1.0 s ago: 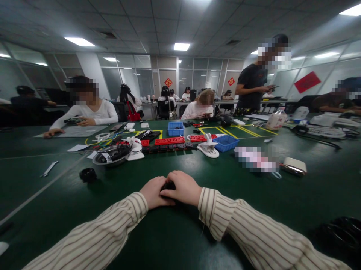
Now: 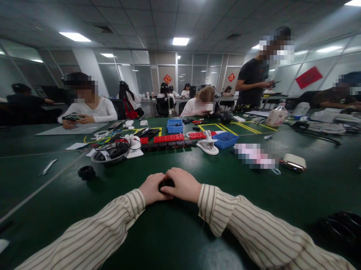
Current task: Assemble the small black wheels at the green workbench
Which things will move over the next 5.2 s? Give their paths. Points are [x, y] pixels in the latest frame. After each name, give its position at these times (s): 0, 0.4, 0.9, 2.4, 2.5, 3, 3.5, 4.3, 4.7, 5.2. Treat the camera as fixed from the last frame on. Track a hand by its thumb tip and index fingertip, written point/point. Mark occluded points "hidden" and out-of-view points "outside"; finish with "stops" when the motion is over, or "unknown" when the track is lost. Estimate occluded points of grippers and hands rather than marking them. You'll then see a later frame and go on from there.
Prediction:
left hand: [170, 197]/[169, 184] [167, 197]/[170, 186] [172, 200]/[171, 180] [168, 201]/[174, 186] [169, 202]/[175, 183] [175, 201]/[173, 185] [169, 202]/[172, 188] [168, 203]/[172, 189] [169, 204]/[173, 183] [170, 201]/[172, 187]
right hand: [162, 190]/[167, 181] [170, 191]/[161, 189] [161, 188]/[167, 180] [171, 194]/[158, 188] [168, 192]/[159, 183] [162, 191]/[168, 183] [171, 192]/[160, 189] [168, 196]/[160, 192] [162, 192]/[164, 184] [165, 196]/[166, 187]

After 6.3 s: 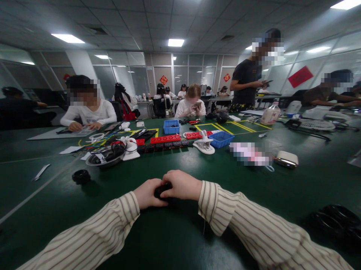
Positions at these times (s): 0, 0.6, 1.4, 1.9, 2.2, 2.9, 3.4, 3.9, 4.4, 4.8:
left hand: [166, 204]/[169, 189] [160, 193]/[164, 176] [163, 194]/[166, 185] [163, 187]/[169, 180] [162, 190]/[171, 183] [164, 190]/[171, 178] [163, 191]/[168, 183] [163, 191]/[171, 181] [163, 192]/[169, 184] [166, 191]/[163, 188]
right hand: [161, 197]/[164, 187] [169, 199]/[165, 183] [164, 204]/[164, 190] [166, 202]/[162, 188] [165, 201]/[162, 187] [162, 202]/[157, 187] [163, 202]/[162, 189] [164, 201]/[158, 186] [166, 203]/[160, 192] [162, 203]/[161, 190]

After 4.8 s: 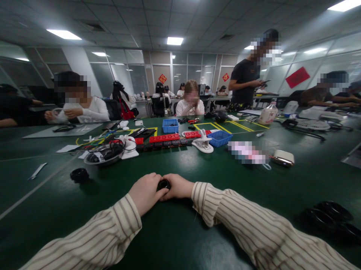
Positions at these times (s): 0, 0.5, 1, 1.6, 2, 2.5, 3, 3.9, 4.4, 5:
small black wheel: [163, 186] [162, 185] [159, 188] [159, 192] [158, 189] [157, 192] [159, 190] [158, 191] [158, 192] [156, 193]
small black wheel: [165, 184] [166, 181] [161, 185] [162, 190] [160, 187] [161, 191] [161, 189] [162, 189] [161, 190] [159, 194]
left hand: [165, 189]/[162, 186] [154, 197]/[155, 167] [164, 197]/[161, 186] [165, 200]/[165, 188] [166, 198]/[168, 187] [163, 199]/[168, 188] [163, 200]/[167, 188] [162, 197]/[163, 187] [162, 201]/[166, 183] [160, 199]/[160, 193]
right hand: [161, 201]/[160, 188] [157, 194]/[158, 169] [155, 189]/[159, 183] [153, 197]/[156, 192] [153, 192]/[159, 185] [158, 197]/[153, 190] [156, 194]/[156, 187] [158, 192]/[158, 186] [156, 196]/[155, 188] [161, 197]/[156, 196]

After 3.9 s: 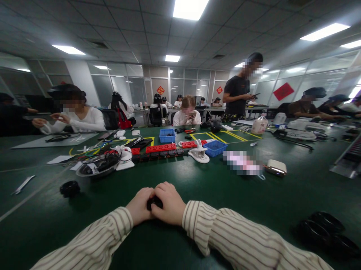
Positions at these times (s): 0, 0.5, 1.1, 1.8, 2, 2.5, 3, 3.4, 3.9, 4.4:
left hand: [157, 211]/[158, 200] [157, 216]/[161, 196] [155, 213]/[155, 207] [157, 213]/[157, 204] [154, 213]/[155, 205] [160, 218]/[163, 194] [155, 212]/[157, 201] [162, 216]/[160, 194] [154, 213]/[157, 204] [161, 211]/[160, 196]
right hand: [152, 206]/[153, 199] [150, 210]/[150, 201] [156, 211]/[151, 210] [154, 206]/[154, 201] [156, 209]/[150, 206] [151, 207]/[153, 194] [158, 212]/[147, 202] [151, 206]/[154, 195] [158, 212]/[150, 208] [150, 206]/[154, 197]

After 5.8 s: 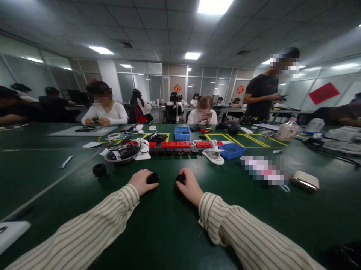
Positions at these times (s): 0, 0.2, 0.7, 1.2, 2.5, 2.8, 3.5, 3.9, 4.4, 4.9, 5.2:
small black wheel: [153, 178] [136, 173] [118, 168] [119, 170] hidden hidden hidden hidden hidden hidden hidden
small black wheel: [180, 179] [179, 181] [177, 183] [176, 181] [106, 160] [110, 163] [112, 167] [112, 170] [110, 178] [108, 177] [107, 177]
left hand: [158, 183]/[153, 177] [141, 176]/[136, 174] [124, 170]/[114, 169] [164, 181]/[161, 174] [113, 162]/[109, 153] [117, 165]/[111, 159] [119, 168]/[115, 163] [118, 169]/[113, 170] [118, 178]/[110, 180] [115, 177]/[109, 179] [115, 175]/[111, 171]
right hand: [179, 182]/[179, 176] [178, 184]/[181, 181] [176, 188]/[174, 178] [176, 187]/[176, 168] [177, 183]/[175, 172] [177, 183]/[175, 174] [177, 183]/[175, 175] [177, 184]/[174, 177] [176, 184]/[174, 178] [176, 184]/[174, 181] [176, 184]/[174, 182]

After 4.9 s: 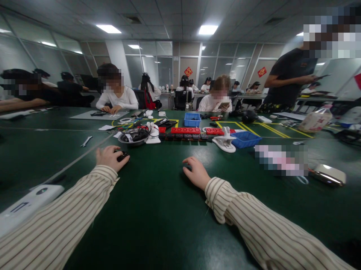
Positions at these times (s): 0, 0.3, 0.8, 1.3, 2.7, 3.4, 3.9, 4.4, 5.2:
small black wheel: [122, 157] [121, 156] [124, 158] [124, 158] [124, 158] [123, 154] [122, 161] [119, 162] [115, 163]
small black wheel: hidden hidden outside outside [183, 168] stops
left hand: [128, 157]/[122, 158] [128, 155]/[124, 150] [222, 254]/[236, 219] unknown
right hand: [184, 167]/[182, 164] [184, 167]/[182, 165] [191, 151]/[192, 144] outside [181, 171]/[181, 165] stops

